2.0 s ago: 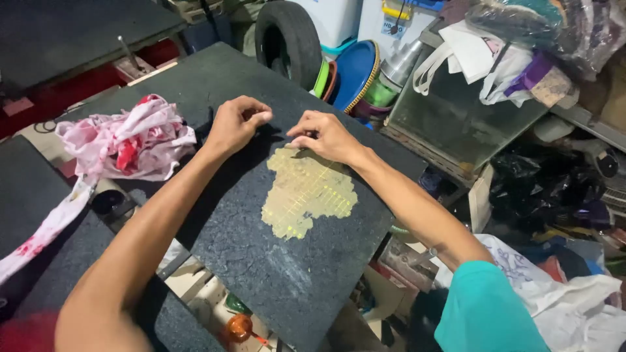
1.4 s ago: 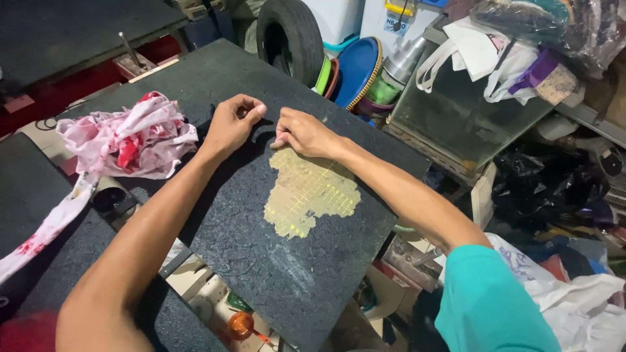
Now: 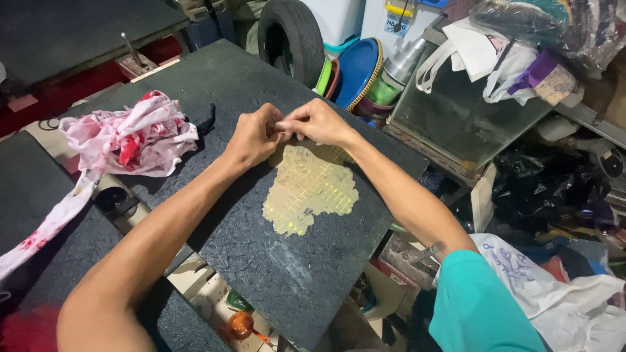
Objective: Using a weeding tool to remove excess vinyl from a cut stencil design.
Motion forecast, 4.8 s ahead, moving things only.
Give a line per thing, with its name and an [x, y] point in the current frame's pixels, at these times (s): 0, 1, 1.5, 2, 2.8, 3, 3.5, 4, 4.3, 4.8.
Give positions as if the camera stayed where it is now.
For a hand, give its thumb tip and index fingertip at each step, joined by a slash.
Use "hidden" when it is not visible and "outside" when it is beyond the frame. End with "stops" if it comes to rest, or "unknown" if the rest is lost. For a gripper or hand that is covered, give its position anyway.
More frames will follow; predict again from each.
left hand: [282, 137]/[281, 120] [286, 138]/[283, 122] [286, 137]/[278, 118] [270, 112]/[272, 118] [264, 106]/[269, 115] [265, 106]/[270, 113] [257, 122]/[263, 109] [280, 135]/[275, 126] [286, 141]/[280, 131] [280, 140]/[278, 136]
right hand: [282, 125]/[281, 131] [283, 139]/[281, 132] [279, 141]/[276, 131] [277, 133]/[276, 135] [279, 131]/[286, 132] [277, 130]/[286, 131] [279, 139]/[280, 133] [281, 130]/[282, 128] stops

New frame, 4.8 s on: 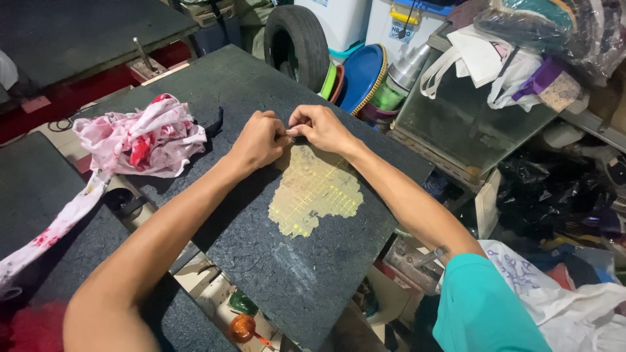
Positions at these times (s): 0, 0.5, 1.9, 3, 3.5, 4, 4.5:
small yellowish vinyl scrap: [291, 136] [292, 135] [300, 94] hidden hidden hidden hidden
left hand: [286, 142]/[284, 138] [284, 137]/[277, 137] [258, 128]/[256, 129] [282, 175]/[278, 172] [280, 171]/[273, 171] [284, 169]/[276, 165] [281, 175]/[280, 170]
right hand: [292, 130]/[291, 126] [293, 133]/[292, 128] [299, 94]/[304, 97] [309, 120]/[305, 117] [282, 146]/[279, 135] [283, 136]/[287, 137] [277, 137]/[282, 137]

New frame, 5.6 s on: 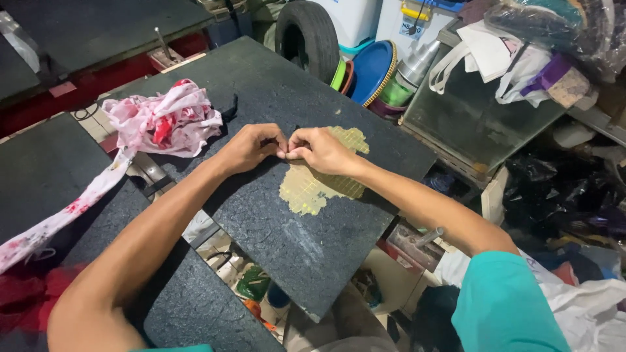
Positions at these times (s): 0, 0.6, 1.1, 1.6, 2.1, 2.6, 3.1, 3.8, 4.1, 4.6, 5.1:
left hand: [288, 152]/[285, 151] [289, 151]/[289, 149] [293, 157]/[295, 157] [292, 154]/[288, 162] [288, 163]/[297, 150] [293, 157]/[297, 155] [290, 163]/[292, 157] [289, 167]/[288, 161] [294, 165]/[286, 169] stops
right hand: [288, 156]/[290, 153] [292, 157]/[288, 137] [324, 132]/[323, 121] [332, 130]/[330, 120] stops

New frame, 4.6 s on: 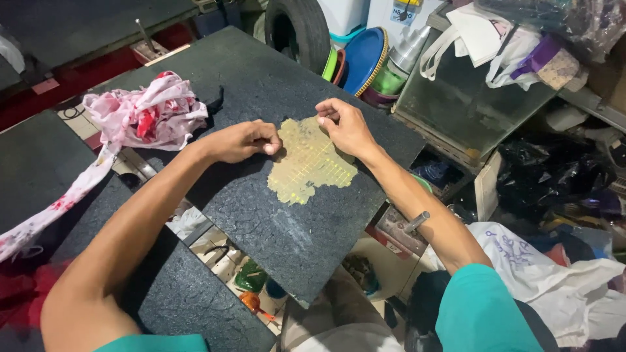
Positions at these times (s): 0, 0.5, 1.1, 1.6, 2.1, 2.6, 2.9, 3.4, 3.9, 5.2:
left hand: [279, 154]/[277, 155] [280, 158]/[279, 159] [276, 163]/[282, 148] [266, 138]/[267, 146] [268, 155]/[274, 143] [278, 144]/[280, 151] [275, 137]/[277, 146] [274, 139]/[273, 147] [275, 141]/[273, 139] [268, 151]/[254, 153]
right hand: [319, 121]/[316, 110] [319, 123]/[316, 111] [318, 123]/[316, 111] [319, 122]/[316, 111] [318, 123]/[315, 112] [318, 123]/[315, 110] [317, 125]/[315, 110] [317, 125]/[315, 109] [316, 126]/[315, 109] [270, 130]/[266, 131]

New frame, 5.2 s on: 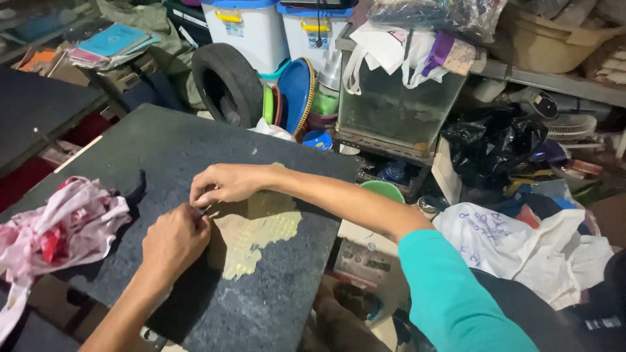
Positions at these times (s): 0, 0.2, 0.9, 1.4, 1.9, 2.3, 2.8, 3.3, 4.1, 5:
small yellowish vinyl scrap: hidden hidden hidden hidden hidden hidden hidden [200, 220] [197, 216] [201, 109]
left hand: [204, 222]/[193, 227] [203, 220]/[191, 226] [210, 220]/[189, 220] [212, 214]/[189, 222] [183, 228]/[194, 226] [198, 243]/[171, 240] [215, 224]/[186, 250] [206, 222]/[187, 245] [197, 221]/[183, 235] [199, 220]/[189, 225]
right hand: [195, 204]/[193, 206] [191, 185]/[186, 187] [212, 221]/[182, 213] [199, 220]/[170, 214] [206, 233]/[185, 222] [193, 224]/[198, 224] [192, 216]/[196, 222] [196, 220]/[189, 219] [190, 206]/[187, 213] [204, 106]/[196, 104]

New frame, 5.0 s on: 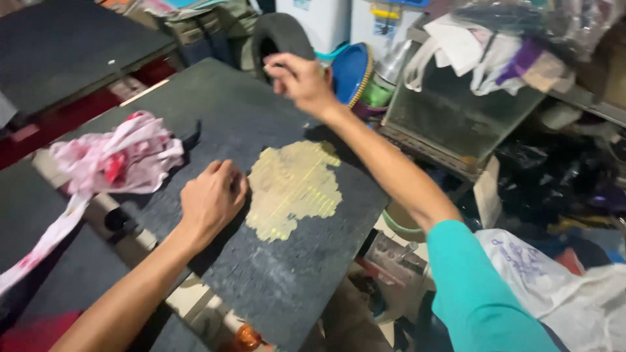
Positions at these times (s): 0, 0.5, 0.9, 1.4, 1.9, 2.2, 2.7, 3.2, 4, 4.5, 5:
small yellowish vinyl scrap: [268, 68] [271, 110] [275, 105] hidden hidden hidden hidden hidden hidden hidden hidden
left hand: [243, 177]/[233, 180] [255, 177]/[235, 177] [246, 171]/[236, 176] [249, 174]/[240, 178] [251, 176]/[238, 181] [250, 177]/[239, 180] [249, 173]/[237, 182] [250, 173]/[238, 180] [252, 157]/[235, 166] [266, 151]/[251, 146] [262, 147]/[248, 148]
right hand: [271, 66]/[264, 63] [275, 110]/[272, 118] [275, 112]/[285, 131] [279, 129]/[280, 121] [280, 144]/[285, 131] [277, 125]/[281, 117] [269, 138]/[267, 136] [260, 147]/[251, 138] [266, 140]/[261, 146] [255, 149]/[261, 143] [266, 139]/[260, 144]

